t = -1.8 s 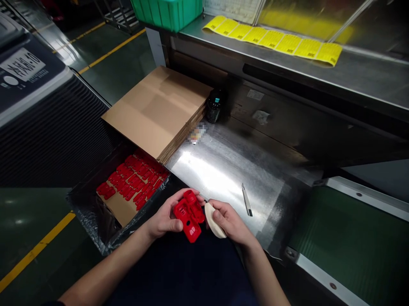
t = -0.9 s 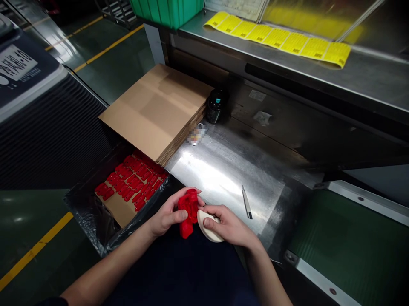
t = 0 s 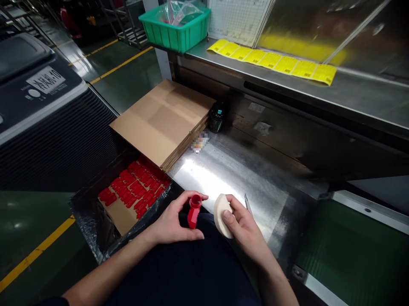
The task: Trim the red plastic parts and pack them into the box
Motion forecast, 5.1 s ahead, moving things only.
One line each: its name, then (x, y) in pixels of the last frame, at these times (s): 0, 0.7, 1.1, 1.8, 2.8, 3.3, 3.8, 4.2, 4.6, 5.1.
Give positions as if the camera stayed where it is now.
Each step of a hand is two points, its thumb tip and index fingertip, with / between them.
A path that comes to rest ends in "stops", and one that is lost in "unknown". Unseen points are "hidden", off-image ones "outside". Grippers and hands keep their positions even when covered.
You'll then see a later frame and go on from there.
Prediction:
red plastic housing part: (194, 211) (200, 222) (199, 215) (202, 231) (192, 199) (192, 200) (192, 205) (195, 213) (196, 217) (196, 210)
cream half-round buffing pad: (223, 216) (219, 219) (214, 223) (219, 218) (214, 213) (208, 206) (206, 212) (220, 207) (220, 203) (217, 202)
left hand: (205, 240)/(204, 197) (208, 243)/(213, 203) (206, 234)/(205, 189) (192, 254)/(207, 201) (194, 201)/(190, 185) (196, 202)/(192, 188) (195, 208)/(194, 191) (186, 216)/(202, 194) (197, 225)/(207, 200) (200, 216)/(204, 197)
right hand: (221, 207)/(216, 205) (217, 207)/(212, 210) (210, 212)/(208, 213) (216, 205)/(206, 208) (210, 205)/(208, 200) (206, 206)/(204, 198) (203, 211)/(202, 202) (218, 203)/(221, 196) (218, 201)/(220, 194) (214, 203)/(217, 193)

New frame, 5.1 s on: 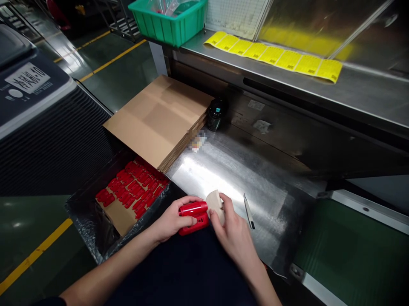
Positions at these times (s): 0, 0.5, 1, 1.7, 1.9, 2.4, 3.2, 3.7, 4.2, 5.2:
red plastic housing part: (194, 217) (191, 216) (189, 220) (190, 213) (190, 211) (191, 213) (186, 215) (188, 223) (205, 221) (248, 224)
cream half-round buffing pad: (215, 207) (208, 205) (206, 211) (213, 209) (211, 209) (209, 214) (199, 227) (213, 226) (227, 230) (255, 233)
left hand: (199, 223)/(203, 202) (196, 222)/(200, 202) (193, 225)/(199, 205) (189, 224)/(199, 197) (193, 220)/(199, 196) (191, 203)/(200, 195) (188, 221)/(190, 200) (191, 228)/(187, 202) (223, 241)/(198, 200) (267, 239)/(236, 204)
right hand: (213, 208)/(216, 196) (207, 216)/(206, 201) (210, 225)/(204, 206) (217, 214)/(210, 198) (217, 212)/(210, 197) (214, 216)/(206, 200) (198, 226)/(194, 213) (214, 231)/(215, 218) (230, 249)/(234, 223) (275, 260)/(270, 231)

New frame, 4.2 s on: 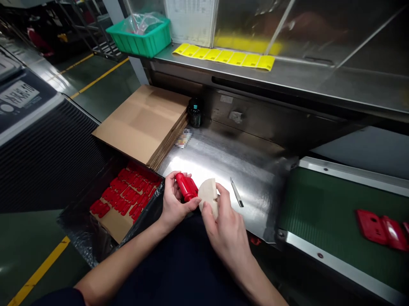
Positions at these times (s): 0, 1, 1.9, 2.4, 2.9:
red plastic housing part: (187, 188) (221, 185) (184, 195) (192, 214) (182, 220)
cream half-round buffing pad: (208, 197) (232, 197) (217, 162) stops
orange-handled cutting pliers: (255, 241) (255, 241) hidden hidden (259, 255)
left hand: (201, 198)/(180, 174) (235, 191)/(212, 173) (173, 184)/(190, 182) (194, 217)/(202, 206) (183, 214)/(186, 216)
right hand: (207, 203)/(211, 186) (245, 207)/(241, 189) (214, 180)/(217, 179) (251, 228)/(252, 230) (255, 257)/(250, 248)

